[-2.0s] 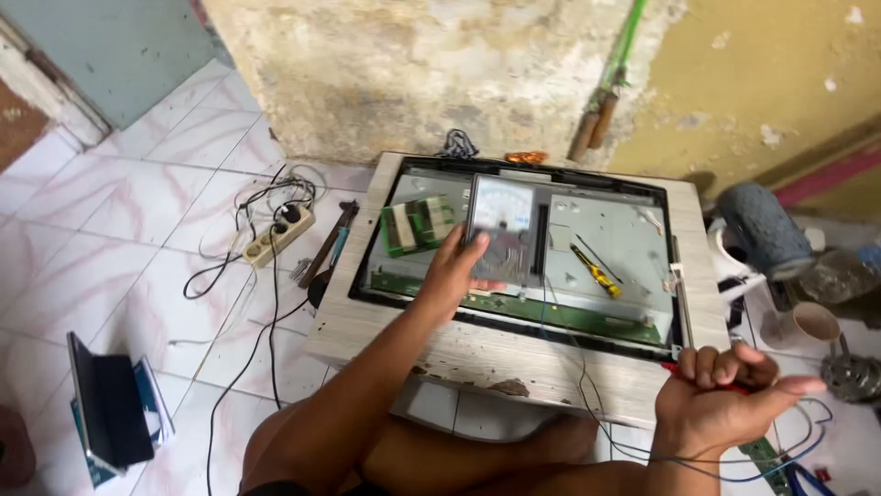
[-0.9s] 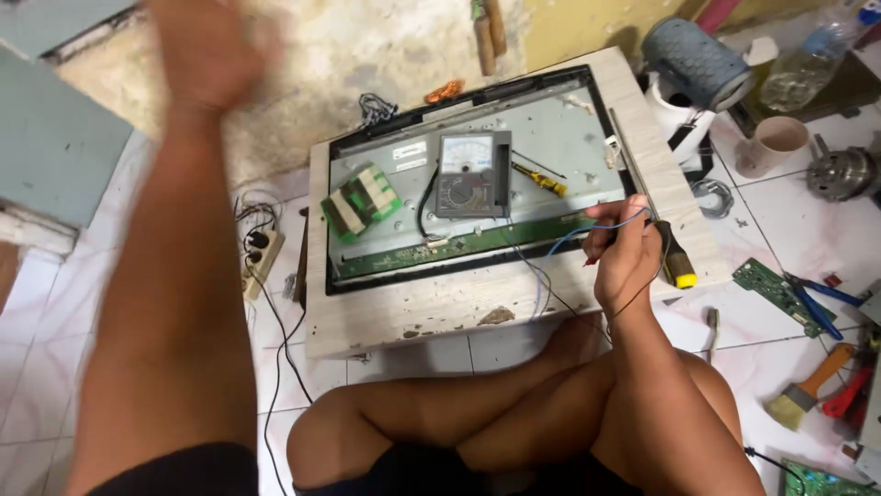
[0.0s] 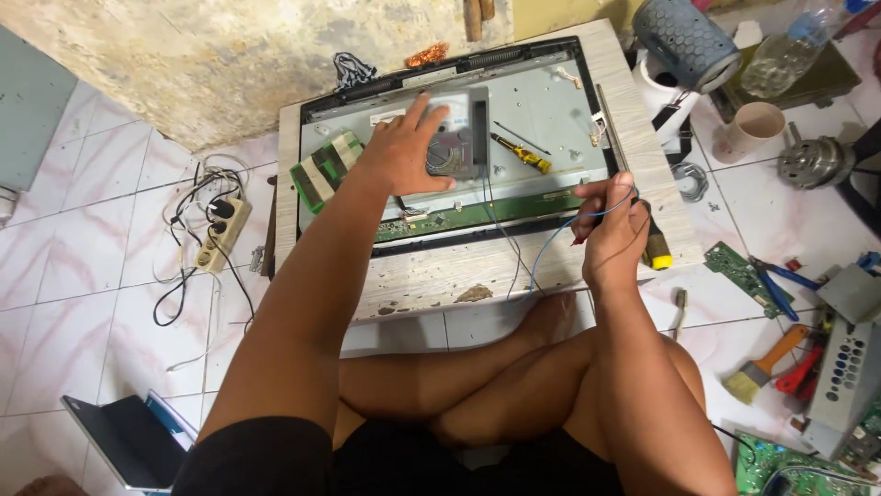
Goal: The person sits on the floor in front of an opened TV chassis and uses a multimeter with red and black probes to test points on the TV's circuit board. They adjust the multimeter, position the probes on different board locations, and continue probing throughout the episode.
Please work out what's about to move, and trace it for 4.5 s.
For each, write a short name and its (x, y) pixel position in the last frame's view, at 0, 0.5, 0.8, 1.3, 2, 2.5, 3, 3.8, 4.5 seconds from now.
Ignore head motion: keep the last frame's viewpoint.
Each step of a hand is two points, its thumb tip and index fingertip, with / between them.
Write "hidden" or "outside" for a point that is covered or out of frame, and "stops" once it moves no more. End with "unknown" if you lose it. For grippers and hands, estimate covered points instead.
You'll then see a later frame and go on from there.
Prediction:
gray analog multimeter: (453, 136) (447, 112) (444, 97) stops
red test probe: (580, 233) (586, 247) (458, 306) (442, 268) (424, 227) (461, 284) (417, 233) (412, 240) (412, 248)
black test probe: hidden (588, 234) (583, 248) (575, 268) (560, 244) (583, 287) (484, 243) (457, 247) (454, 262)
left hand: (450, 195)/(448, 109) (460, 232)/(452, 212) (494, 309)/(484, 243) (386, 246)/(389, 234) (436, 217)/(443, 204) (422, 239)/(423, 226) (431, 228)/(429, 218) (440, 229)/(433, 227) (439, 240)/(434, 236)
right hand: (628, 175)/(581, 199) (612, 235)/(568, 235) (454, 316)/(447, 291) (596, 256)/(569, 252) (562, 235)/(549, 230) (566, 263)/(556, 261) (464, 233)/(468, 222) (441, 239)/(439, 227) (436, 265)/(436, 225)

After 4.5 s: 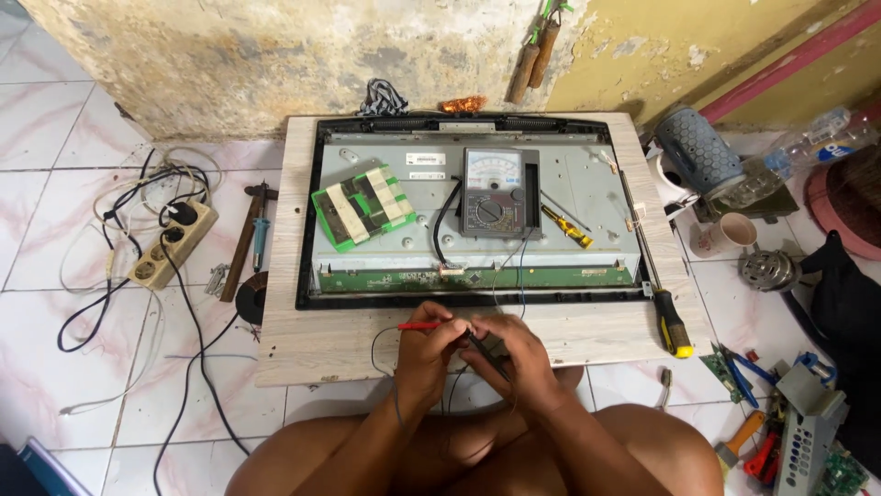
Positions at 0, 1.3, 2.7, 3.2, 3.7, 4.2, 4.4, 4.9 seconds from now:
red test probe: (424, 327) (416, 320) (383, 295) (393, 296) (393, 284) (410, 296) stops
black test probe: (489, 357) (488, 350) (509, 325) (508, 307) (500, 312) (470, 316) stops
left hand: (457, 322)/(447, 315) (446, 315)/(437, 306) (404, 286)/(398, 271) (412, 287)/(409, 276) (406, 280)/(404, 266) (426, 295)/(418, 287) stops
right hand: (463, 355)/(476, 319) (464, 345)/(470, 328) (486, 323)/(491, 312) (485, 305)/(498, 292) (475, 309)/(480, 294) (454, 309)/(464, 302) (450, 309)/(459, 303) (450, 305)/(457, 301)

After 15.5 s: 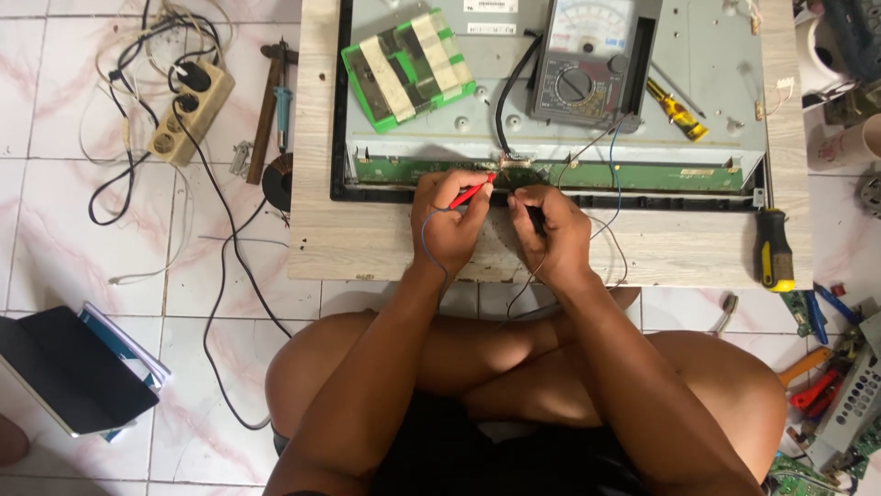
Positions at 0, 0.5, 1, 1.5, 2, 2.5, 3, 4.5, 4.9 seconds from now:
red test probe: (471, 192) (470, 192) (471, 192) (471, 194) (473, 196) (473, 197) (475, 210) stops
black test probe: (534, 216) (532, 215) (532, 214) (532, 216) (531, 218) (532, 219) (554, 230) (544, 228) (544, 227)
left hand: (488, 188)/(484, 179) (488, 187)/(485, 177) (487, 189)/(485, 179) (488, 191)/(486, 180) (489, 193)/(485, 182) (491, 193)/(487, 183) (490, 206)/(484, 198) stops
right hand: (513, 201)/(524, 197) (513, 200)/(523, 196) (513, 201)/(521, 196) (514, 203)/(522, 197) (511, 204)/(519, 198) (509, 208)/(519, 200) (532, 216)/(544, 211) (521, 213)/(530, 207) (521, 212)/(529, 207)

